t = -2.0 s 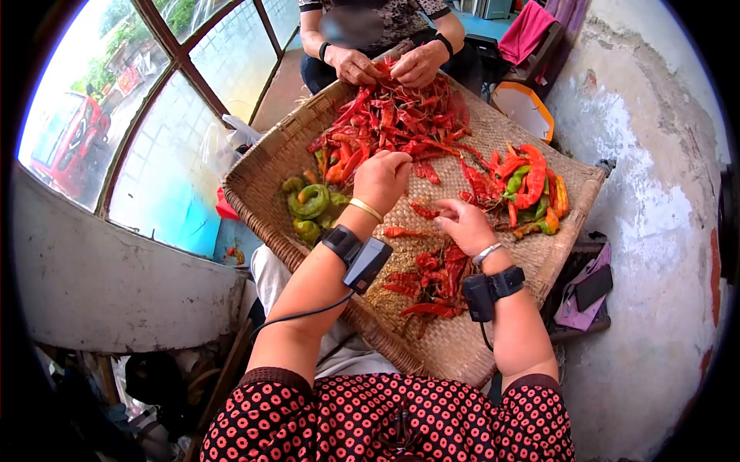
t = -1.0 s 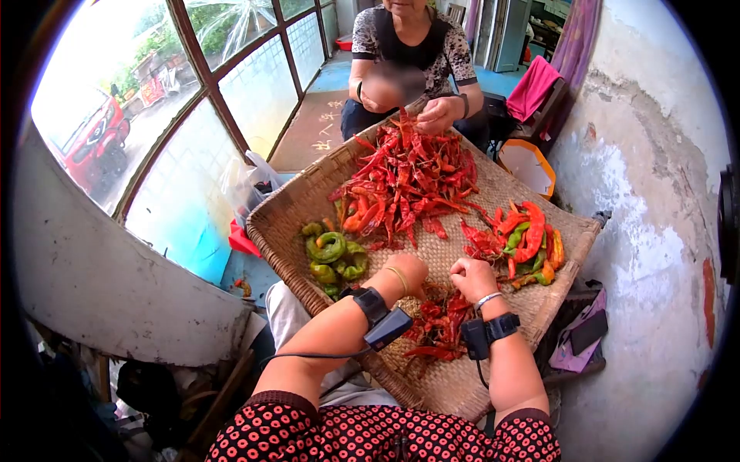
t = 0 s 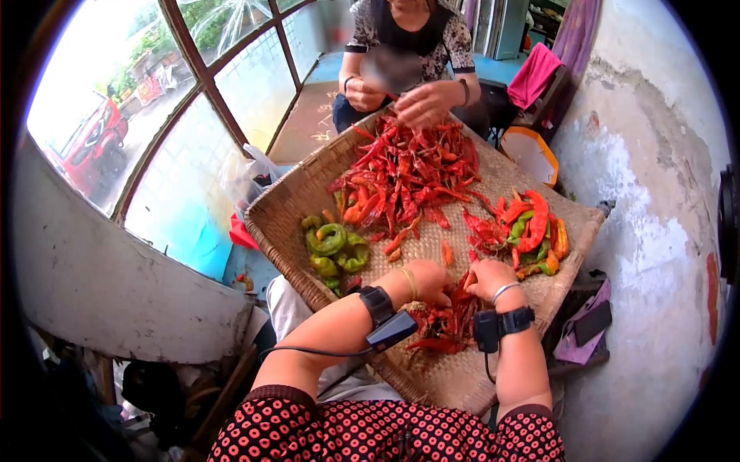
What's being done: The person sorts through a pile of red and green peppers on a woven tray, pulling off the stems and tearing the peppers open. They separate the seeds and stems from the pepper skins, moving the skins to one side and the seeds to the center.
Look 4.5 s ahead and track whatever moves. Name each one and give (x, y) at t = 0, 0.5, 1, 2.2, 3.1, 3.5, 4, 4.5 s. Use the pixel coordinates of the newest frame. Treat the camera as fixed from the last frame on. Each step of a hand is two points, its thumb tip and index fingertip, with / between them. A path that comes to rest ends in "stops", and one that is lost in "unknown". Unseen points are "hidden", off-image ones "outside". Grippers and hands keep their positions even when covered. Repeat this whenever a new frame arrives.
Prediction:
broad red pepper: hidden hidden hidden (449, 248) (463, 225) hidden hidden hidden
orange-red pepper: hidden hidden hidden hidden (436, 240) (420, 221) (392, 198) (374, 195)
left hand: (444, 302)/(442, 289) (427, 293)/(430, 289) (413, 271)/(412, 263) (449, 264)/(450, 250) (443, 236)/(443, 227) (417, 215)/(426, 204) (412, 199)/(412, 195) (393, 200)/(393, 200)
right hand: (470, 282)/(476, 273) (465, 282)/(463, 271) (467, 331)/(472, 318) (457, 268)/(461, 264) (470, 247)/(475, 235) (449, 285)/(460, 281) (485, 253)/(485, 244) (481, 258)/(481, 251)

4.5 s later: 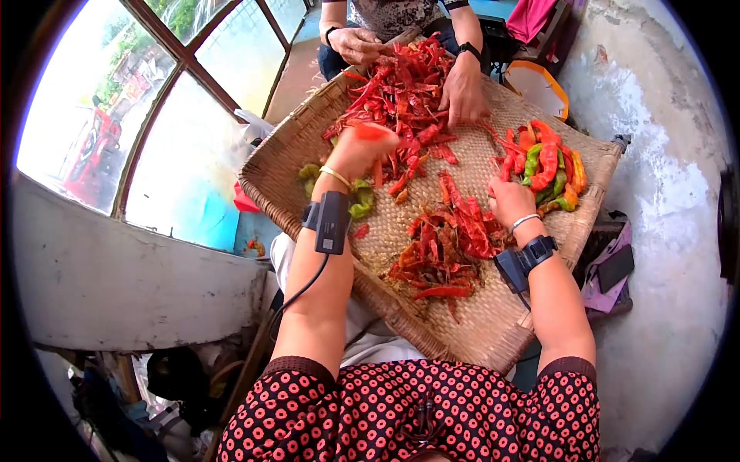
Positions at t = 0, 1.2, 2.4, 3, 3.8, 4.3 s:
long bright red pepper: hidden (463, 181) (391, 171) stops
small orange pepper: hidden hidden (463, 193) (480, 174) (460, 191) (333, 129)
left hand: (391, 135)/(392, 136) (444, 186)/(447, 171) (465, 208)/(466, 197) (445, 155)/(447, 153) (462, 197)/(468, 180) (346, 118)/(355, 122)
right hand: (496, 195)/(495, 187) (490, 181)/(483, 180) (472, 194)/(471, 190) (490, 190)/(493, 174) (472, 195)/(466, 188) (487, 183)/(490, 164)

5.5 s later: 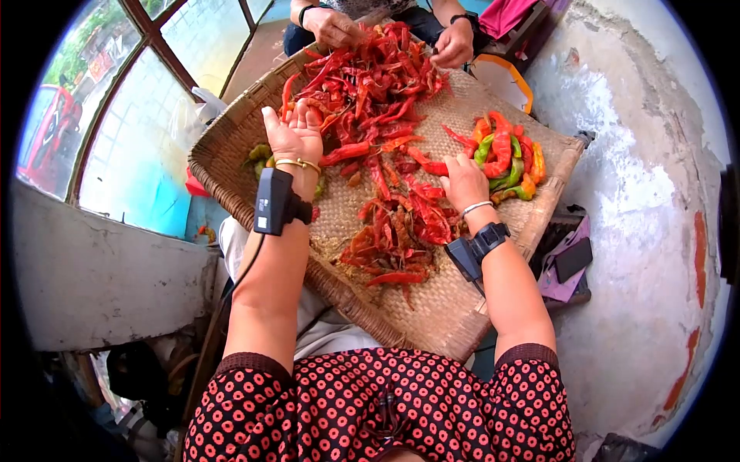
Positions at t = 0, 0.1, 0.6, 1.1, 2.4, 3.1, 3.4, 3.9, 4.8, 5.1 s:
slim red pepper: (432, 166) (431, 164) (426, 189) (435, 175) hidden hidden hidden hidden hidden hidden
long red pepper: hidden hidden hidden hidden (401, 140) (342, 94) hidden hidden hidden hidden
curved red pepper: hidden hidden hidden hidden hidden hidden hidden (383, 167) (349, 97) (333, 97)
left hand: (265, 104)/(287, 103) (285, 97)/(303, 102) (406, 173)/(406, 165) (426, 187)/(422, 178) (399, 159)/(399, 146) (325, 90)/(343, 99) (372, 155)/(366, 144) (377, 175)/(370, 166) (352, 97)/(356, 104) (320, 87)/(323, 85)
right hand: (445, 175)/(448, 161) (447, 175)/(454, 168) (435, 188)/(444, 181) (434, 171)/(433, 175) (460, 161)/(460, 160) (434, 184)/(436, 178) (429, 209)/(429, 199) (403, 232)/(384, 209) (436, 182)/(431, 171) (431, 190)/(424, 181)

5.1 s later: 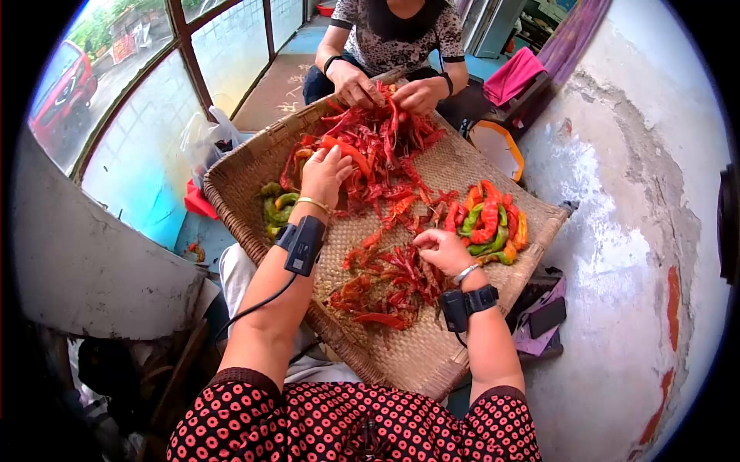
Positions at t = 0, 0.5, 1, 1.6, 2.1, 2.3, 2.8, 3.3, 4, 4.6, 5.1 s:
wrinkled bright red pepper: hidden hidden hidden hidden hidden hidden hidden hidden hidden (432, 239) (458, 210)
left hand: (340, 142)/(342, 140) (410, 245)/(419, 228) (402, 215)/(399, 218) (404, 216)/(397, 222) (391, 232)/(385, 220) (381, 229)/(382, 218) (376, 226)/(378, 223) (379, 233)/(373, 223) (372, 245)/(367, 239) (376, 227)/(372, 225) (402, 231)/(399, 230)
right hand: (424, 249)/(418, 240) (418, 243)/(414, 234) (426, 235)/(424, 224) (435, 221)/(438, 214) (424, 243)/(428, 230) (430, 239)/(431, 230) (455, 231)/(452, 226) (432, 231)/(433, 222) (435, 239)/(429, 224) (437, 231)/(439, 217) (455, 217)/(458, 207)

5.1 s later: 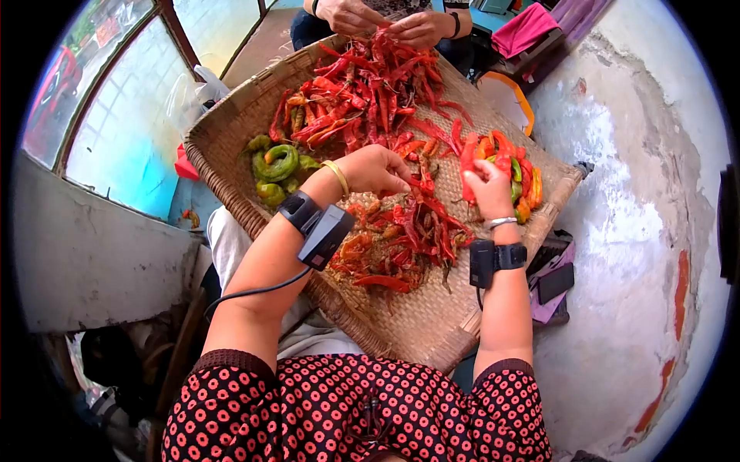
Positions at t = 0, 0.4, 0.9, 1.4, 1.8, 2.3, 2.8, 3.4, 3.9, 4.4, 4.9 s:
wrinkled bright red pepper: (468, 162) (526, 136) (442, 111) stops
thin orange-red pepper: hidden hidden (422, 163) (442, 164) hidden hidden hidden hidden hidden hidden hidden
tapered red pepper: hidden hidden hidden hidden (420, 188) (428, 171) (431, 161) hidden hidden hidden hidden
short red pepper: hidden hidden hidden hidden hidden hidden hidden hidden hidden (408, 191) (428, 168)
left hand: (408, 184)/(405, 182) (407, 192)/(404, 191) (414, 162)/(414, 164) (400, 172)/(395, 167) (410, 181)/(393, 174) (407, 181)/(400, 173) (407, 171)/(396, 176) (403, 185)/(397, 182) (403, 200)/(401, 188) (397, 193)/(397, 189) (416, 174)/(414, 179)
right hand: (467, 169)/(470, 159) (526, 138)/(523, 127) (433, 152)/(425, 143) (454, 169)/(446, 163) (433, 180)/(441, 179) (450, 174)/(451, 169) (484, 145)/(487, 140) (450, 181)/(445, 180) (437, 187)/(439, 174) (462, 169)/(458, 166) (439, 166)/(433, 156)

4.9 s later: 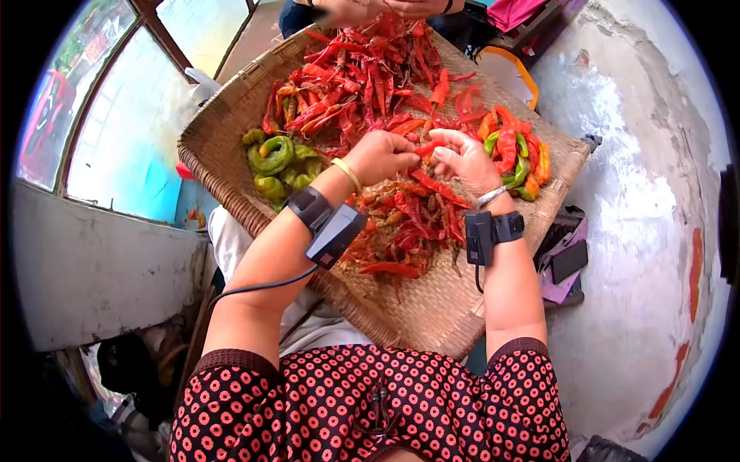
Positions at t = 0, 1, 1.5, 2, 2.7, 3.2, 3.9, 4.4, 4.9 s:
short orange-red pepper: hidden hidden (420, 169) (419, 160) (403, 168) hidden hidden hidden hidden
long orange-red pepper: hidden hidden hidden hidden hidden (463, 137) (447, 155) (470, 134) hidden
left hand: (416, 155)/(414, 160) (401, 175)/(398, 169) (405, 173)/(397, 173) (406, 164)/(396, 166) (398, 175)/(389, 170) stops
right hand: (439, 145)/(432, 135) (454, 154)/(457, 141) (444, 181)/(443, 177) (483, 112)/(483, 107) (445, 161)/(446, 147) (461, 140)/(462, 125) (474, 129)/(472, 125) (486, 116)/(487, 102) (502, 85)/(521, 73)

